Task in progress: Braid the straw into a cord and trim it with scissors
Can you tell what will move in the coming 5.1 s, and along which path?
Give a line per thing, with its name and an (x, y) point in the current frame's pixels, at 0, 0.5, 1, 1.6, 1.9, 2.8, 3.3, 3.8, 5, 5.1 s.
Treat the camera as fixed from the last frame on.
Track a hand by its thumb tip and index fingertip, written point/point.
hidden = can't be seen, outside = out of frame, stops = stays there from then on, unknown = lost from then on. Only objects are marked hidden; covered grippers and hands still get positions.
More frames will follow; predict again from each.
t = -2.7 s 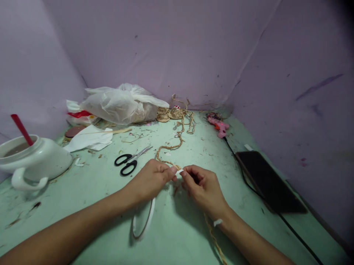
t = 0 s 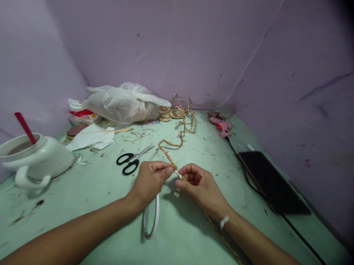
braided straw cord: (175, 169) (176, 169) (177, 172) (176, 177) (177, 177) (176, 170) (173, 172) (175, 171) (179, 168) (180, 168)
thin white tape roll: (151, 214) (149, 215) (147, 212) (154, 211) (158, 212) (150, 207) (151, 204) (153, 208) (162, 207) (161, 205)
left hand: (176, 169)/(175, 176) (178, 172)/(181, 168) (177, 175)/(177, 177) (178, 172)/(176, 175) (178, 171)/(171, 174) (178, 176)/(179, 180) (174, 170)/(171, 173) (177, 174)/(172, 177) (173, 171)/(174, 178) (174, 170)/(175, 177)
right hand: (175, 178)/(180, 176) (178, 174)/(180, 182) (178, 176)/(179, 185) (178, 183)/(178, 189) (171, 185)/(178, 179) (179, 175)/(178, 183) stops

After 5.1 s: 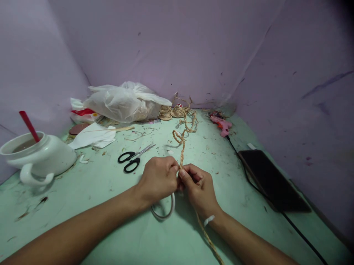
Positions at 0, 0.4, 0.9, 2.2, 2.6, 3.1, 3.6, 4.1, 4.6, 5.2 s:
braided straw cord: (181, 166) (178, 165) (178, 168) (177, 168) (180, 168) (182, 165) (177, 166) (168, 187) (163, 191) (170, 170)
thin white tape roll: (163, 202) (153, 197) (151, 192) (145, 191) (145, 197) (150, 200) (142, 187) (150, 187) (150, 187) (140, 171)
left hand: (175, 168)/(176, 175) (175, 169)/(177, 171) (173, 170)/(173, 167) (174, 169)/(168, 176) (172, 175)/(171, 182) (176, 170)/(175, 178) (178, 186)/(174, 173) (172, 170)/(168, 172) (165, 172)/(166, 172) (152, 191)/(145, 192)
right hand: (179, 171)/(178, 179) (178, 168)/(178, 168) (178, 169)/(178, 172) (179, 169)/(178, 174) (176, 173)/(180, 179) (177, 170)/(181, 174) (179, 171)/(182, 173) (164, 192)/(170, 190) (163, 203)/(170, 194) (172, 185)/(174, 175)

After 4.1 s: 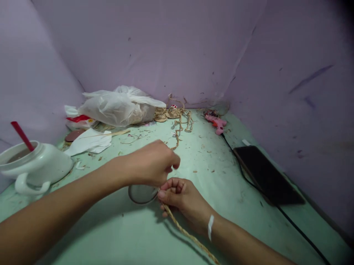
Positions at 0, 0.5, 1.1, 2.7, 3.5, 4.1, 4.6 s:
braided straw cord: (162, 188) (158, 193) (165, 171) (171, 170) stops
thin white tape roll: (143, 191) (143, 191) (136, 175) (145, 197) (140, 195) (138, 206) (141, 204)
left hand: (165, 171)/(162, 173) (161, 173)/(161, 173) (146, 194)/(141, 195) (145, 182)/(151, 180) (155, 191)/(159, 180) (135, 183)/(140, 185) (137, 184)/(138, 187)
right hand: (157, 194)/(164, 191) (157, 205)/(165, 195) (167, 186)/(169, 176) (176, 177)/(173, 176) stops

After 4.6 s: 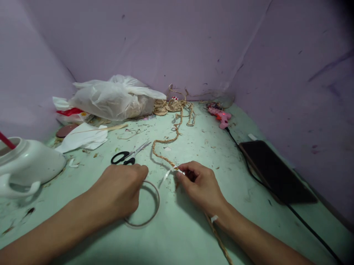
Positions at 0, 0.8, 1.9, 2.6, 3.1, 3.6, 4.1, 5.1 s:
braided straw cord: (174, 166) (174, 167) (174, 171) (181, 162) (181, 161) (173, 167) (174, 164) (180, 159)
thin white tape roll: (141, 204) (155, 219) (153, 197) (149, 198) (150, 192) (161, 186) stops
left hand: (136, 184)/(137, 187) (159, 192)/(158, 198) (174, 169)/(175, 185) (178, 171)/(164, 181) (177, 165)/(161, 175) (182, 163)/(175, 169) (178, 159)/(174, 166) (180, 162)/(175, 171)
right hand: (180, 173)/(177, 172) (179, 173)/(177, 172) (181, 178)/(175, 178) (188, 168)/(183, 173) (184, 165)/(186, 169) (177, 172)/(178, 172) (178, 171)/(180, 172) (181, 160)/(175, 156)

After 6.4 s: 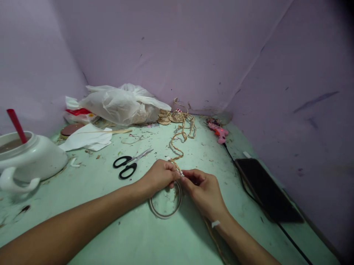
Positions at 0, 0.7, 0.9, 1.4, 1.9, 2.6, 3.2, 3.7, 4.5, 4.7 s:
braided straw cord: (179, 170) (179, 172) (183, 172) (185, 168) (188, 168) (185, 167) (178, 174) (176, 174) (172, 176) (174, 177)
thin white tape roll: (165, 198) (165, 197) (166, 197) (167, 199) (173, 202) (98, 150) (95, 150) stops
left hand: (181, 176)/(178, 180) (178, 178)/(178, 184) (179, 176)/(177, 184) (180, 173)/(181, 182) (179, 171)/(178, 177) (117, 126)/(113, 125) (173, 166)/(176, 169) (167, 158)/(169, 155) (173, 176)/(170, 180) (175, 175)/(172, 188)
right hand: (179, 176)/(178, 175) (177, 177)/(181, 179) (181, 170)/(183, 178) (182, 169)/(184, 176) (189, 169)/(188, 176) (185, 166)/(182, 167) (188, 167)/(178, 172) (180, 183)/(179, 183) (176, 187)/(179, 185) (180, 185)/(184, 188)

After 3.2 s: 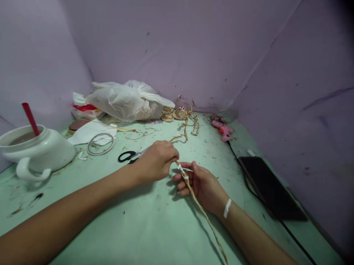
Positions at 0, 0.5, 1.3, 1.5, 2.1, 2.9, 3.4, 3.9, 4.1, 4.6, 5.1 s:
braided straw cord: (181, 169) (179, 168) (175, 170) (177, 171) (178, 174) (179, 181) (177, 184) (179, 180) (179, 180) (184, 183) (183, 183)
left hand: (176, 161)/(179, 164) (170, 152)/(173, 150) (176, 170)/(173, 174) (178, 169)/(175, 182) (180, 181)/(179, 187) (175, 189)/(173, 195) (171, 185)/(171, 189) (178, 180)/(179, 182) (177, 181)/(177, 185) (179, 183)/(179, 188) (178, 184)/(178, 190)
right hand: (191, 161)/(181, 167) (183, 177)/(182, 177) (178, 180)/(182, 179) (183, 179)/(186, 182) (183, 182)/(176, 178) (183, 185)/(177, 186) (183, 197)/(175, 197) (184, 184)/(179, 186) (183, 184)/(177, 183) (184, 178)/(188, 184) (182, 181)/(182, 189)

